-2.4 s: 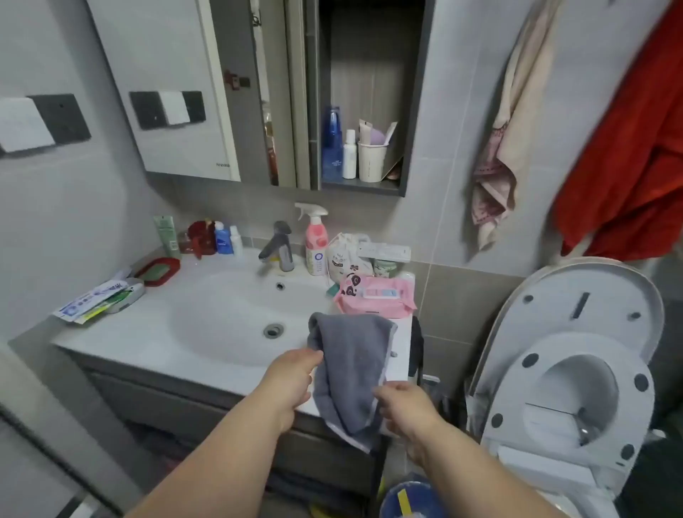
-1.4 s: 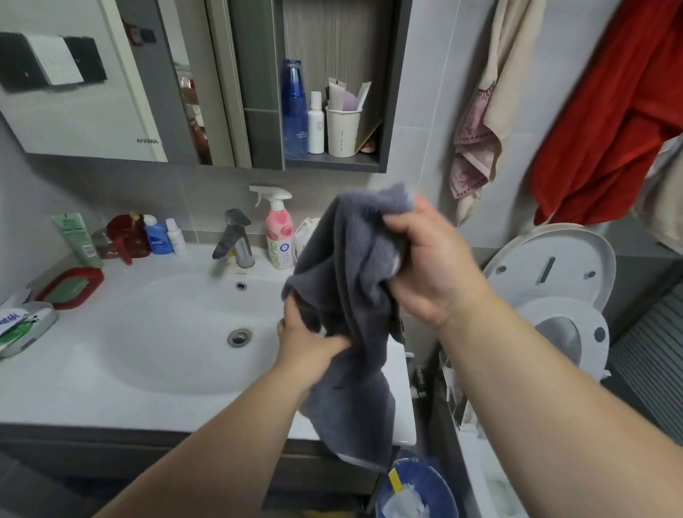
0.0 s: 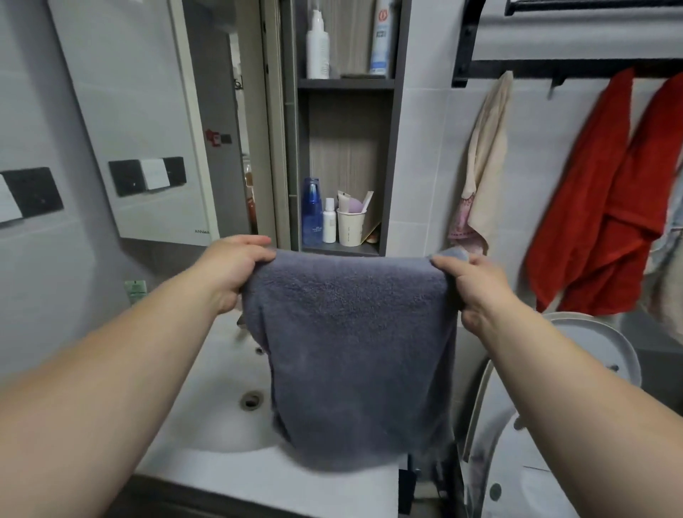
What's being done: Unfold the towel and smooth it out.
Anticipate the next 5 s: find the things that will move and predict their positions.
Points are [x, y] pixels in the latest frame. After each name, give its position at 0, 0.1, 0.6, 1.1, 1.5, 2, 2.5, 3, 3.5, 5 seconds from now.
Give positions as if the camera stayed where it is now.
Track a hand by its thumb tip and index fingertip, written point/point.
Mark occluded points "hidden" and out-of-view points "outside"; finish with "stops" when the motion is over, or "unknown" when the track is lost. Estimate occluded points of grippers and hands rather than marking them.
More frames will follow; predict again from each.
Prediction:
gray towel with dark stripes: [357, 352] [348, 337] [357, 331] [364, 335] [349, 344] [346, 369] [359, 360] [325, 398] [318, 407] [329, 379]
left hand: [276, 257]/[276, 241] [276, 257]/[274, 244] [250, 249]/[260, 250] [268, 282]/[266, 275] [336, 242]/[338, 249] [317, 385]/[327, 364] [286, 292]/[289, 295] [338, 299]/[347, 309] [322, 297]/[336, 307] [224, 287]/[241, 288]
right hand: [429, 257]/[439, 257] [433, 250]/[445, 250] [451, 240]/[451, 224] [478, 244]/[475, 226] [393, 260]/[414, 234] [372, 235]/[373, 231] [429, 272]/[439, 266] [335, 290]/[336, 294] [318, 308]/[319, 310] [425, 312]/[440, 303]

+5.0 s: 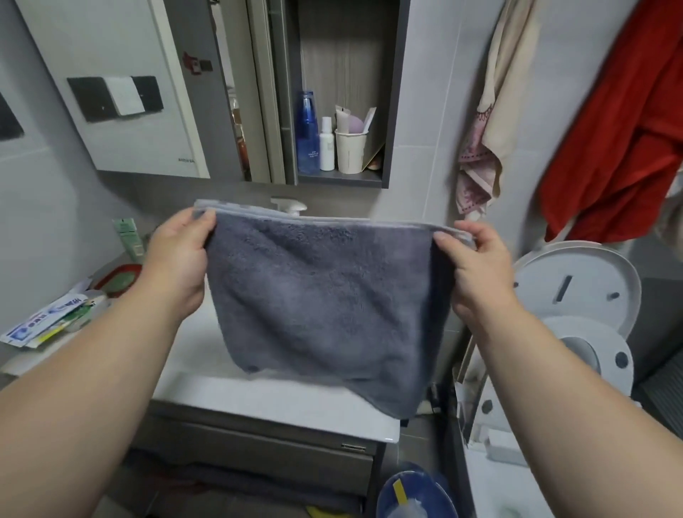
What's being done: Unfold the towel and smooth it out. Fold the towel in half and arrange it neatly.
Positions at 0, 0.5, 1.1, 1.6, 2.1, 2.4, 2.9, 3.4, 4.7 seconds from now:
gray towel with dark stripes: [333, 304] [335, 325] [339, 380] [338, 383] [344, 397] [340, 402] [342, 420] [338, 402] [347, 416]
left hand: [212, 209]/[231, 209] [208, 246]/[228, 243] [269, 312]/[275, 315] [273, 305]/[277, 311] [252, 379]/[227, 380] [267, 422]/[255, 431] [262, 454]/[259, 442] [226, 421]/[236, 424] [241, 403]/[254, 402]
right hand: [436, 234]/[454, 223] [478, 253]/[472, 245] [412, 306]/[413, 301] [408, 310]/[409, 302] [399, 377]/[415, 381] [405, 434]/[411, 449] [426, 479]/[420, 474] [443, 422]/[438, 416] [462, 391]/[451, 397]

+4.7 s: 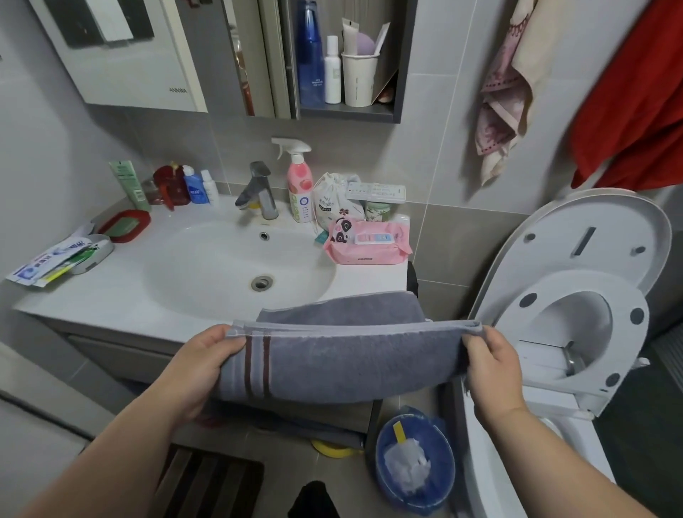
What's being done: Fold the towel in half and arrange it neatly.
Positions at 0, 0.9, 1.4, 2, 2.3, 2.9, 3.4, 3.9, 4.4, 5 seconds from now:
gray towel with dark stripes: [347, 355] [342, 342] [360, 325] [354, 247] [388, 156] [346, 274] [345, 239] [360, 274] [347, 274] [361, 215]
left hand: [241, 339]/[254, 339] [264, 306]/[262, 305] [392, 283]/[387, 246] [377, 148]/[380, 152] [333, 82]/[344, 81] [330, 167]/[340, 170] [305, 132]/[314, 141] [304, 204]/[351, 244] [324, 216]/[328, 218] [321, 169]/[322, 158]
right hand: [467, 334]/[454, 340] [409, 292]/[412, 302] [395, 265]/[402, 272] [417, 208]/[427, 198] [441, 92]/[443, 79] [379, 240]/[378, 232] [366, 251]/[354, 239] [397, 199]/[371, 204] [378, 237]/[377, 244] [398, 180]/[405, 166]

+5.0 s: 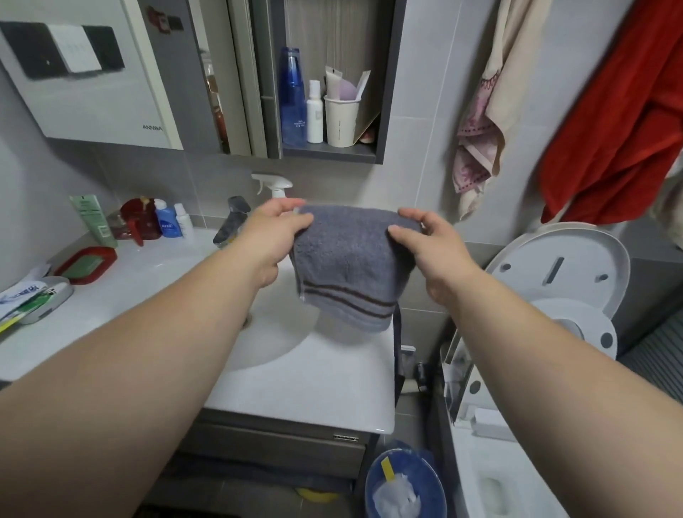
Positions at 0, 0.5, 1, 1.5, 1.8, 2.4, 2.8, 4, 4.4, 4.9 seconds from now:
gray towel with dark stripes: [352, 263] [342, 381] [344, 368] [343, 308] [347, 266] [352, 367] [349, 370] [348, 361] stops
left hand: [311, 217]/[310, 204] [312, 414]/[298, 415] [316, 324]/[318, 337] [318, 250]/[320, 256] [319, 208]/[323, 213] [328, 369]/[328, 363] [329, 375]/[332, 357] [321, 332]/[313, 349] [336, 326]/[323, 300] [311, 346]/[283, 334]
right hand: [389, 229]/[395, 214] [379, 403]/[401, 414] [362, 328]/[370, 339] [363, 261]/[366, 267] [368, 214]/[373, 213] [379, 383]/[381, 363] [381, 377]/[377, 356] [369, 323]/[380, 341] [366, 327]/[372, 307] [373, 348]/[394, 319]

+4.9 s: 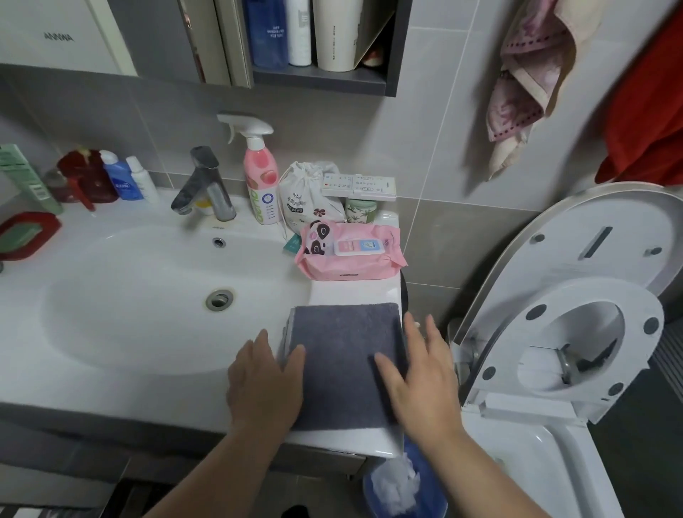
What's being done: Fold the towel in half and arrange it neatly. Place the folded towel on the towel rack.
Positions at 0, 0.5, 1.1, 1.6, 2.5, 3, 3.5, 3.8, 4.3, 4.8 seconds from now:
gray towel with dark stripes: [345, 365] [346, 370] [350, 361] [405, 258] hidden hidden hidden hidden hidden hidden
left hand: [297, 345]/[262, 327] [299, 345]/[288, 369] [313, 327]/[327, 345] [343, 199]/[360, 222] unknown
right hand: [378, 352]/[406, 311] [378, 353]/[390, 364] [387, 344]/[381, 335] [467, 234]/[437, 235] unknown

